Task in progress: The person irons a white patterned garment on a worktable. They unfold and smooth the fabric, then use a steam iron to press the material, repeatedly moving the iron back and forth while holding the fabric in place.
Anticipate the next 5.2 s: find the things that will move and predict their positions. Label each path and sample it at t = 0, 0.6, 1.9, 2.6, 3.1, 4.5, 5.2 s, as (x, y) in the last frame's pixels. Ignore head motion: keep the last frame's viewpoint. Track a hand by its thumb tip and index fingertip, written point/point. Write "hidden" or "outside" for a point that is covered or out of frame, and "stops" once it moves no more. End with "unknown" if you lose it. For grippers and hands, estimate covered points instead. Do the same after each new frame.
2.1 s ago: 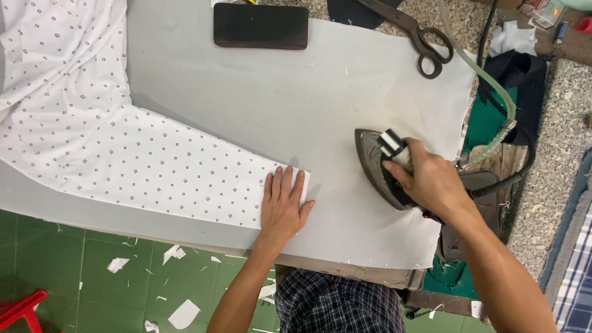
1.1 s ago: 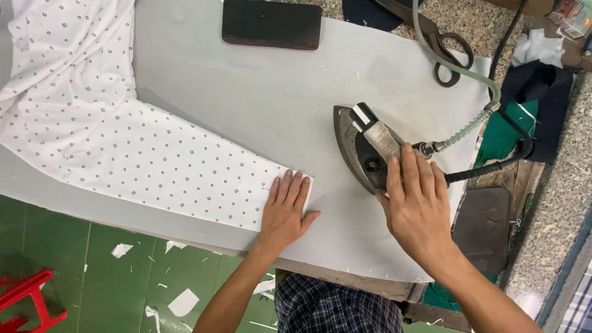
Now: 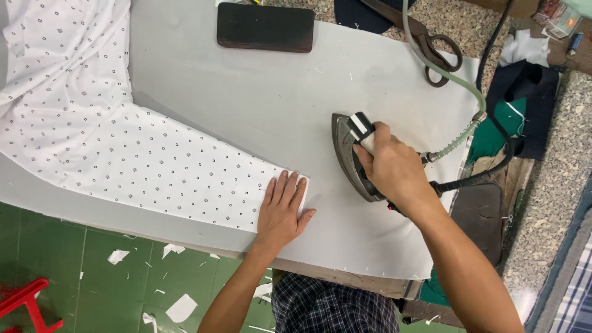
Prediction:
steam iron: (368, 159) (410, 199) (405, 226) (364, 163) stops
left hand: (316, 210)/(305, 179) (319, 211)/(308, 181) (272, 169)/(272, 149) (310, 210)/(300, 179) (311, 213)/(299, 182) (311, 211)/(300, 180) (314, 206)/(302, 176)
right hand: (359, 151)/(377, 132) (406, 197)/(423, 179) (398, 231)/(414, 208) (360, 158)/(380, 142) (358, 157)/(380, 142) (387, 193)/(391, 177) (389, 197)/(392, 177)

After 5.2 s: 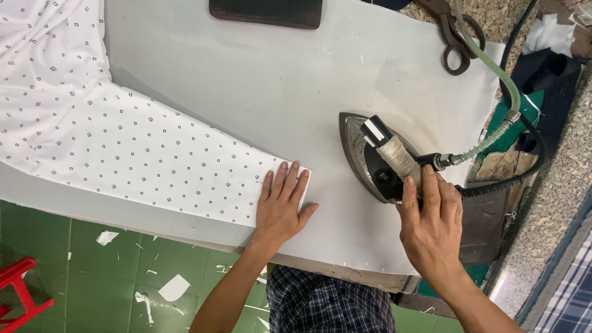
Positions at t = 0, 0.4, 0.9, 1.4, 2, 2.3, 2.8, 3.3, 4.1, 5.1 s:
steam iron: (380, 158) (379, 159) (369, 193) (367, 192) (367, 193) (361, 188) (360, 189) (359, 187) (380, 174) (374, 180)
left hand: (319, 203)/(307, 170) (318, 204)/(308, 171) (318, 203)/(308, 171) (313, 199)/(305, 170) (315, 198)/(307, 168) (306, 196)/(304, 170) (269, 187)/(254, 165) (308, 200)/(293, 171) (311, 200)/(298, 169) (312, 202)/(302, 169)
right hand: (403, 199)/(410, 179) (369, 161)/(391, 131) (359, 210)/(366, 188) (355, 207)/(362, 183) (355, 209)/(364, 185) (349, 203)/(356, 180) (350, 204)/(358, 183) (345, 206)/(360, 183) (373, 185)/(394, 156) (359, 193)/(379, 165)

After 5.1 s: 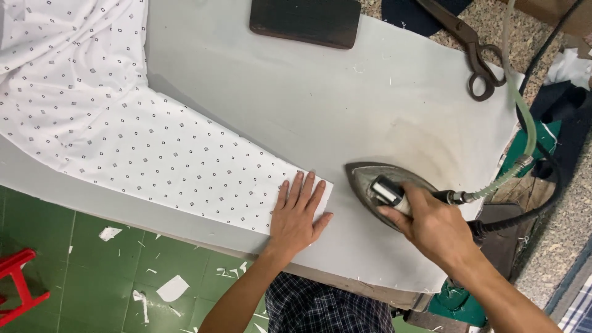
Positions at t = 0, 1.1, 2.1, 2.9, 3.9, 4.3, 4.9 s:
steam iron: (398, 198) (380, 201) (364, 189) (363, 189) (373, 194) (359, 187) (357, 186)
left hand: (332, 215)/(324, 182) (325, 207)/(315, 177) (304, 198)/(296, 170) (308, 203)/(295, 178) (313, 201)/(303, 173) (306, 198)/(300, 171) (296, 193)/(289, 166)
right hand: (382, 210)/(403, 184) (365, 220)/(377, 196) (348, 208)/(358, 182) (395, 229)/(383, 205) (360, 208)/(359, 183) (349, 200)/(349, 177) (342, 202)/(346, 174)

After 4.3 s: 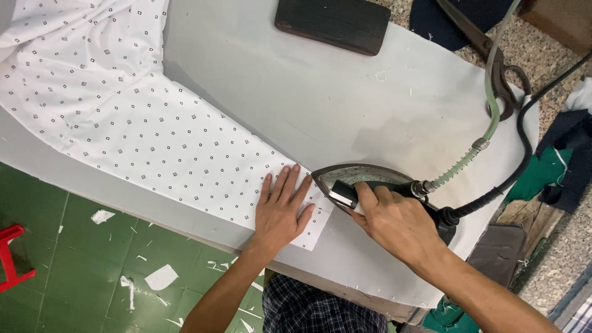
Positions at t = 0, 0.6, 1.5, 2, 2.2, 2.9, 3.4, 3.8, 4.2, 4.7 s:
steam iron: (369, 197) (368, 197) (351, 186) (350, 185) (347, 183) (337, 179) (337, 183) (338, 182) (339, 184) (340, 190)
left hand: (313, 203)/(309, 175) (303, 197)/(298, 168) (285, 186)/(282, 160) (285, 184)/(282, 157) (285, 184)/(282, 157) (127, 132)/(99, 119) (163, 68)/(144, 48) (240, 71)/(240, 38) (296, 68)/(299, 33) (225, 151)/(234, 141)
right hand: (358, 209)/(360, 186) (351, 211)/(358, 183) (342, 195)/(344, 174) (341, 196)/(344, 174) (339, 192)/(341, 172) (324, 186)/(331, 167) (321, 192)/(331, 173) (319, 188)/(330, 172) (317, 188)/(329, 176) (310, 199)/(323, 172)

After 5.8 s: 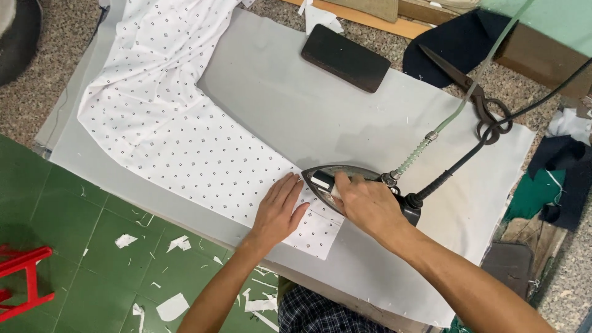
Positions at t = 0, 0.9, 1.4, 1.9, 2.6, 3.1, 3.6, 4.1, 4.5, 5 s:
steam iron: (350, 192) (374, 209) (372, 211) (369, 206) (369, 207) (369, 206) (369, 206) (358, 199) (354, 196) (351, 193)
left hand: (308, 205)/(304, 183) (315, 209)/(309, 181) (314, 206)/(307, 179) (303, 203)/(295, 187) (309, 202)/(302, 183) (313, 204)/(306, 179) (313, 208)/(306, 179) (308, 202)/(304, 177) (298, 195)/(292, 171) (297, 192)/(293, 168)
right hand: (342, 199)/(345, 190) (363, 223)/(368, 209) (354, 220)/(369, 207) (348, 214)/(364, 199) (354, 218)/(365, 201) (353, 218)/(364, 199) (355, 219)/(364, 199) (345, 211)/(355, 193) (342, 208)/(351, 187) (341, 205)/(349, 185)

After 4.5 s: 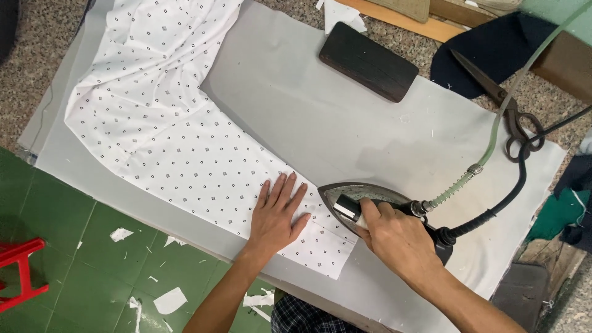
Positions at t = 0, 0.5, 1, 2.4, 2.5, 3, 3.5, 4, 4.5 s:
steam iron: (372, 215) (369, 211) (356, 204) (339, 191) (339, 192) (319, 179) (319, 181) (311, 171) (311, 165)
left hand: (311, 211)/(305, 185) (310, 208)/(306, 182) (295, 194)/(291, 169) (279, 183)/(279, 159) (279, 183)/(279, 159) (260, 168)/(261, 145) (259, 166)/(258, 143) (258, 165)/(256, 141) (261, 107)/(257, 79)
right hand: (358, 227)/(369, 204) (357, 224)/(367, 202) (343, 215)/(355, 195) (332, 201)/(337, 182) (331, 200)/(336, 181) (310, 187)/(317, 168) (348, 215)/(331, 182) (288, 178)/(314, 166) (282, 175)/(304, 162)

